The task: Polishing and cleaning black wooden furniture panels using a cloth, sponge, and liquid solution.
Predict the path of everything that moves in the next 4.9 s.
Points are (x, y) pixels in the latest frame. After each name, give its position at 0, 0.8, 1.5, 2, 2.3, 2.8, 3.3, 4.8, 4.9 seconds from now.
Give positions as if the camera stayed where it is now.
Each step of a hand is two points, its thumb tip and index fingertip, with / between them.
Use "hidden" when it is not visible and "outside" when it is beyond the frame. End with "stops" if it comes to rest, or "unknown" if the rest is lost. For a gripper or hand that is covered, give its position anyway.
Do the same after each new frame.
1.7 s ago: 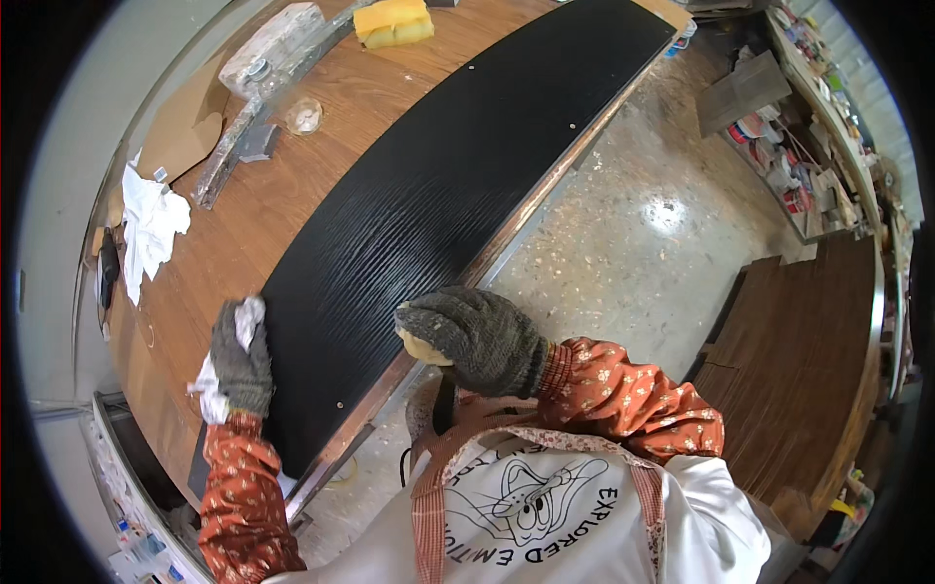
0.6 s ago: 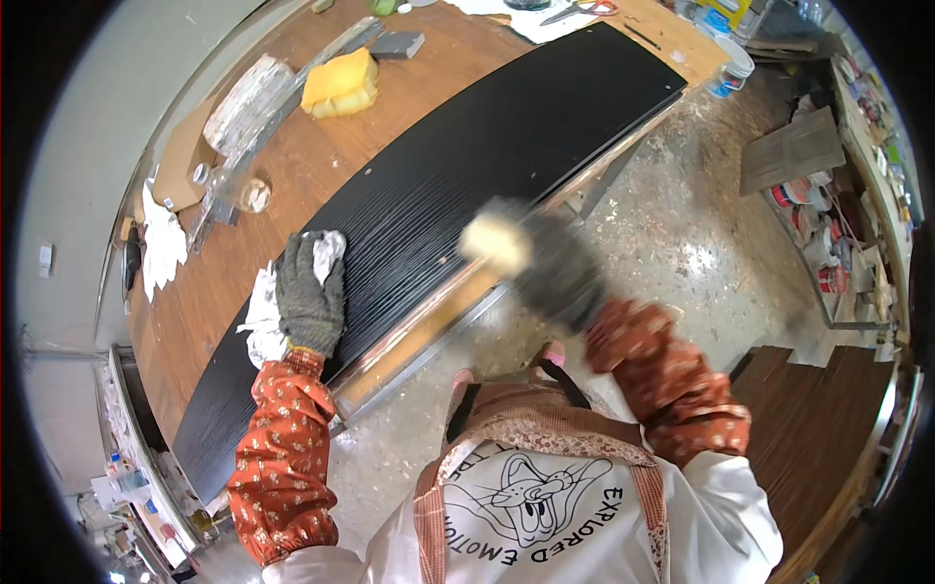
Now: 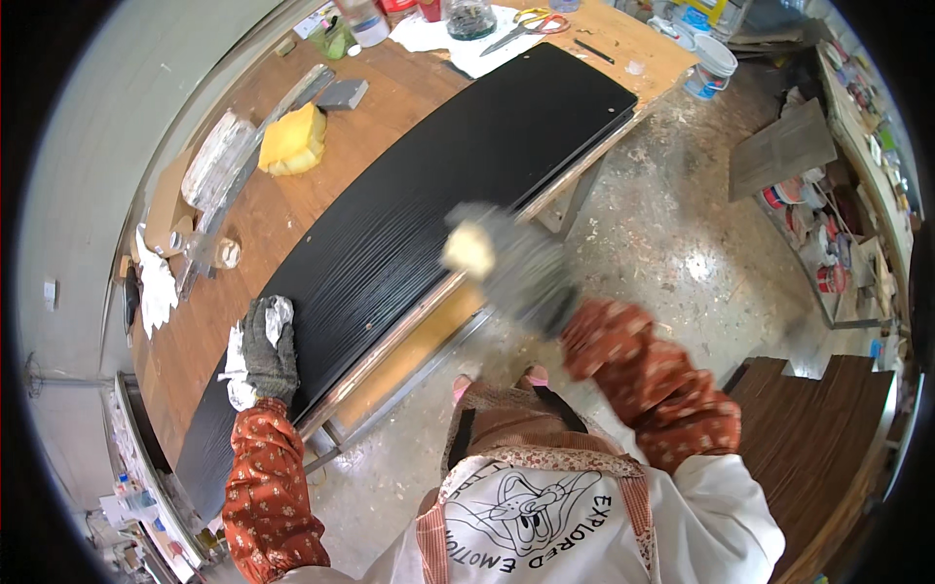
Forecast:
crumpled white cloth: (250, 350) (251, 355) (293, 312) (480, 171) (485, 172) (484, 176) (459, 238) (305, 404) (298, 416)
small pale yellow and black sponge: (467, 250) (580, 150) (646, 102) (636, 86) (537, 26) (654, 98) (581, 51) (279, 242) (280, 242)
left hand: (283, 326)/(269, 304) (276, 343)/(262, 317) (315, 274)/(297, 280) (523, 169)/(494, 136) (527, 168)/(495, 136) (533, 149)/(508, 136) (496, 167)/(487, 167) (327, 360)/(293, 365) (313, 376)/(280, 385)
right hand: (463, 263)/(458, 222) (584, 161)/(571, 122) (652, 117)/(643, 76) (642, 99)/(620, 66) (543, 34)/(528, 20) (656, 102)/(643, 101) (592, 60)/(561, 30) (276, 249)/(268, 226) (277, 249)/(269, 226)

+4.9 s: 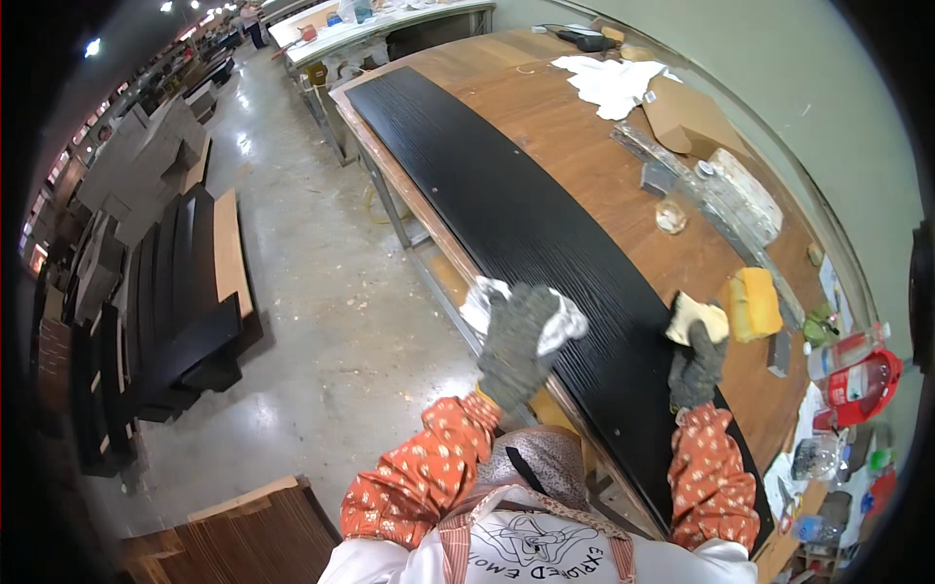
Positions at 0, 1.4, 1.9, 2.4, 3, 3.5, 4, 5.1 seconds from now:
crumpled white cloth: (520, 315) (326, 113) (319, 105) (392, 84) (514, 231) (672, 475) (724, 572) (721, 492)
small pale yellow and black sponge: (697, 320) (733, 408) (716, 397) (703, 357) (618, 486) outside outside (789, 484)
left hand: (565, 345)/(561, 307) (320, 87)/(321, 88) (321, 83)/(322, 85) (398, 96)/(396, 94) (546, 267)/(555, 240) (663, 527)/(691, 519) outside/(741, 574) (723, 484)/(737, 459)
right hand: (695, 324)/(711, 303) (736, 406)/(733, 393) (721, 393)/(727, 385) (704, 343)/(713, 351) (620, 497)/(638, 491) outside outside (787, 492)/(812, 480)

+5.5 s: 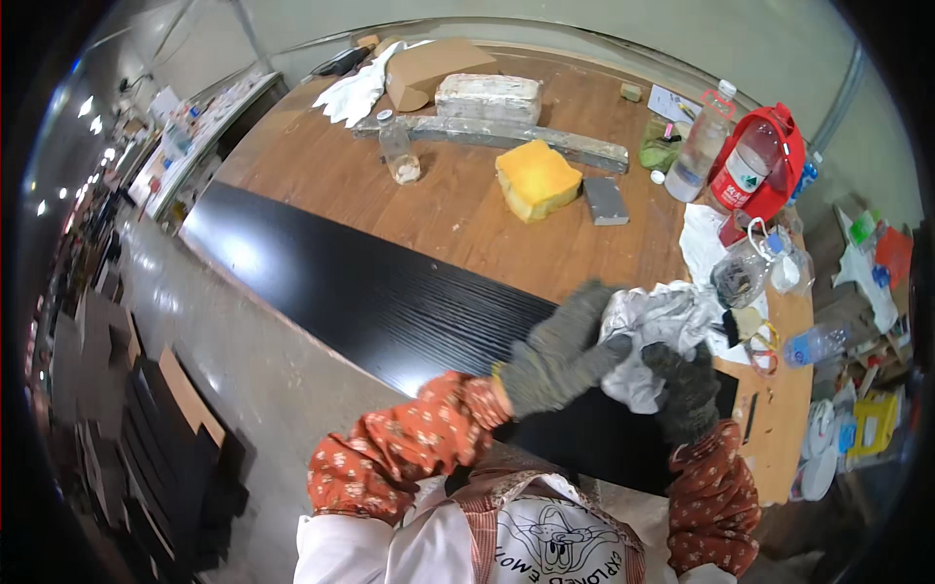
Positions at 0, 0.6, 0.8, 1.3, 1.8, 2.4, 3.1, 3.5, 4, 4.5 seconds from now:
crumpled white cloth: (652, 339) (558, 356) (560, 376) (575, 383) (586, 435) (686, 451) (599, 464) (375, 364) (432, 397) (341, 309)
small clear bottle with white cap: (397, 149) (382, 152) (382, 152) (482, 282) (579, 386) (630, 258) (562, 265) stops
left hand: (603, 340)/(584, 282) (395, 158)/(370, 132) (407, 161)/(394, 142) (470, 287)/(498, 242) (543, 337)/(586, 323) (612, 261)/(614, 209) (287, 282)/(281, 259) (296, 298)/(288, 268) (265, 290)/(265, 266) (268, 289)/(273, 268)
right hand: (663, 356)/(656, 328) (540, 404)/(553, 345) (518, 423)/(550, 363) (589, 382)/(590, 367) (624, 431)/(592, 417) (681, 457)/(728, 436) (581, 501)/(575, 476) (365, 396)/(348, 372) (414, 429)/(399, 405) (325, 334)/(316, 310)

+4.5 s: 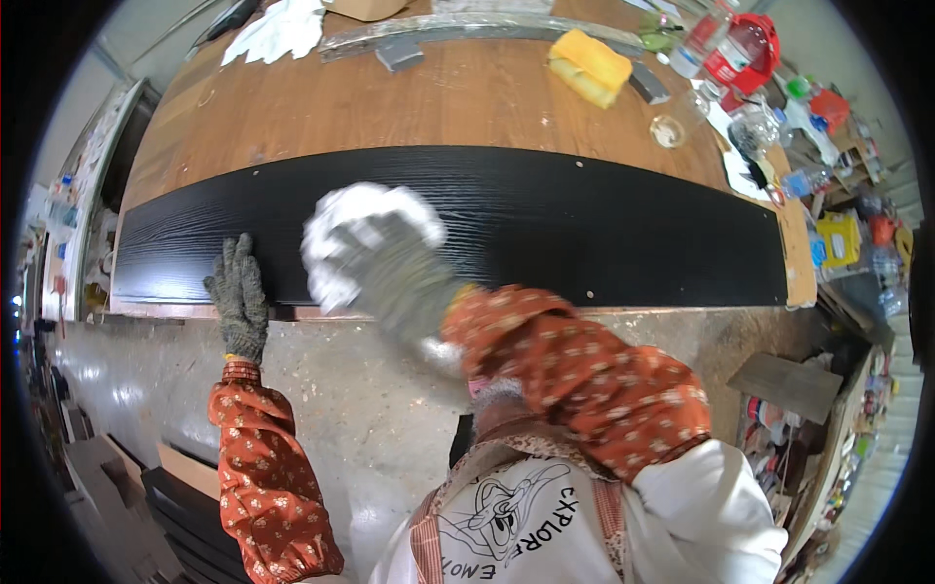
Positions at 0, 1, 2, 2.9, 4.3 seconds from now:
crumpled white cloth: (371, 241) (736, 286) (758, 272) (762, 239) (752, 235)
small clear bottle with white cap: (682, 117) (682, 117) (699, 117) (789, 222) (592, 128)
left hand: (248, 268)/(243, 240) (259, 260)/(242, 229) (667, 123)/(628, 71) (709, 206)/(728, 176) (548, 140)/(508, 102)
right hand: (360, 283)/(336, 257) (704, 287)/(713, 267) (743, 295)/(754, 267) (771, 237)/(757, 226) (715, 241)/(714, 216)

